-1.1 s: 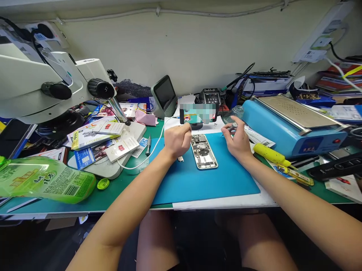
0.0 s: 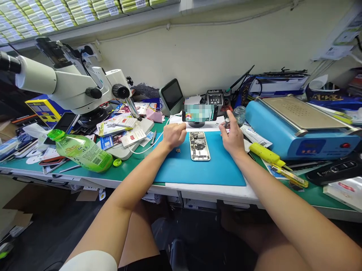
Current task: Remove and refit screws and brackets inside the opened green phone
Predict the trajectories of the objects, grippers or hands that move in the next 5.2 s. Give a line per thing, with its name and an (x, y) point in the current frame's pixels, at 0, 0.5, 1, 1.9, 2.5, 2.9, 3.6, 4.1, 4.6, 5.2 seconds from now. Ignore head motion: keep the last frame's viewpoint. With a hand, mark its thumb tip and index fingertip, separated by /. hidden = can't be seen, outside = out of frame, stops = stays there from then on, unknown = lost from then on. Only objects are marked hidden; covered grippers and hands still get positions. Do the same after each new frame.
light silver precision screwdriver: (227, 125) (228, 126) (221, 123) (216, 136) (215, 137) (223, 131) (223, 132) (219, 132) (222, 133) (222, 133)
right hand: (217, 125)/(221, 118) (219, 125)/(224, 114) (215, 127)/(219, 116) (212, 139)/(210, 132) (212, 136)/(210, 137) (214, 130)/(212, 128) (217, 132)/(212, 129) (213, 132)/(207, 128) (216, 133)/(210, 128) (217, 133)/(211, 128)

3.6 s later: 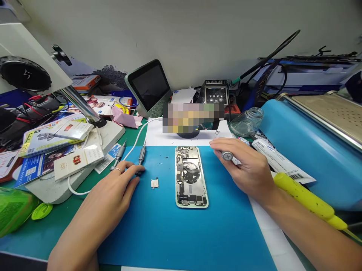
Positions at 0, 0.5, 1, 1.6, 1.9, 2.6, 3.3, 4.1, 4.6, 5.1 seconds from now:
light silver precision screwdriver: (230, 157) (224, 156) (228, 157) (228, 158) (230, 156) (225, 152) (228, 149) (229, 154) (149, 155) (146, 158)
dark grey precision screwdriver: (141, 156) (141, 156) (141, 156) (141, 156) (141, 156) (141, 156) (141, 156) (141, 156) (138, 158) (135, 160)
left hand: (138, 175)/(143, 172) (139, 178)/(148, 171) (139, 180)/(147, 170) (143, 180)/(148, 172) (143, 178)/(149, 170) (138, 177)/(148, 168) (142, 182)/(146, 175) (137, 179)/(144, 179) (123, 169)/(128, 172) (118, 169)/(124, 162)
right hand: (217, 154)/(210, 148) (210, 152)/(202, 147) (216, 155)/(207, 146) (218, 156)/(208, 147) (217, 155)/(208, 146) (218, 154)/(212, 134) (218, 154)/(216, 138) (220, 157)/(209, 144) (142, 167)/(138, 169) (135, 169)/(134, 169)

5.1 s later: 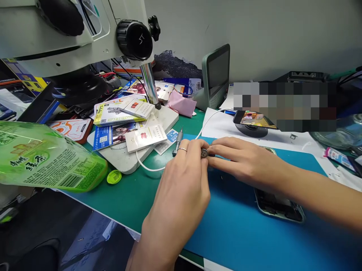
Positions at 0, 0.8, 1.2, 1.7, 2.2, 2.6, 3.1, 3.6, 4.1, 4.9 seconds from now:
light silver precision screwdriver: (223, 153) (216, 158) stops
dark grey precision screwdriver: (204, 152) (200, 151) (238, 141) (293, 148) outside outside outside (341, 229) outside (306, 206)
small square metal bracket: (225, 181) (225, 181) (225, 181) (225, 181) (225, 181) (227, 178) (300, 181) (294, 197) (305, 202) (271, 184)
left hand: (201, 158)/(209, 152) (208, 158)/(212, 152) (217, 161)/(225, 142) (211, 165)/(216, 163) (225, 184)/(224, 180) (228, 179)/(221, 180) (305, 171)/(301, 183) (298, 185)/(296, 200) (306, 200)/(308, 207) (267, 180)/(270, 183)
right hand: (214, 162)/(209, 162) (213, 153)/(200, 144) (246, 146)/(236, 138) unknown

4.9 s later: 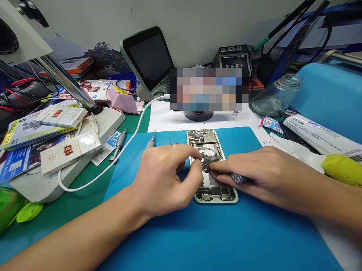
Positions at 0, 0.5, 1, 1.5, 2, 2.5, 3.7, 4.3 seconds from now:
dark grey precision screwdriver: (239, 178) (262, 194) (258, 179) (254, 180) (262, 177) (273, 170) (221, 176) (230, 175)
small square metal bracket: (206, 164) (220, 179) (216, 170) (213, 169) (218, 172) (221, 169) (193, 169) (195, 170)
left hand: (195, 162)/(201, 164) (217, 178)/(230, 172) (214, 172)/(212, 176) (215, 173)/(209, 174) (224, 183)/(224, 171) (228, 187)/(220, 174) (182, 160)/(188, 154) (189, 168)/(192, 164)
right hand: (223, 177)/(212, 172) (238, 181)/(231, 186) (228, 172)/(217, 163) (223, 174)/(213, 160) (228, 172)/(226, 172) (238, 173)/(232, 163) (203, 178)/(204, 179) (211, 173)/(207, 170)

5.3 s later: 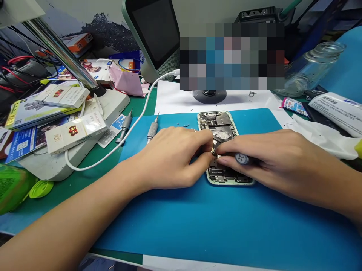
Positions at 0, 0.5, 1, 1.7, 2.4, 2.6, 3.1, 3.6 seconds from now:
dark grey precision screwdriver: (244, 159) (242, 159) (241, 157) (268, 141) (314, 106) (301, 106) (298, 100) (207, 101)
small square metal bracket: (214, 153) (214, 160) (213, 160) (209, 147) stops
left hand: (206, 155)/(205, 159) (205, 156)/(205, 156) (204, 155)/(205, 156) (207, 157)/(205, 156) (229, 209)/(215, 217) (220, 200)/(201, 213) (165, 109)/(156, 126) (146, 90)/(141, 111)
right hand: (225, 162)/(220, 157) (224, 160)/(218, 157) (223, 159)/(219, 159) (236, 140)/(234, 137) (280, 116)/(330, 81) (276, 113)/(302, 85) (270, 116)/(293, 73) (199, 116)/(212, 88)

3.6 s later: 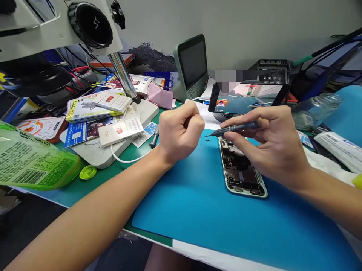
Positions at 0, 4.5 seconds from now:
left hand: (196, 115)/(190, 129) (242, 168)/(260, 167)

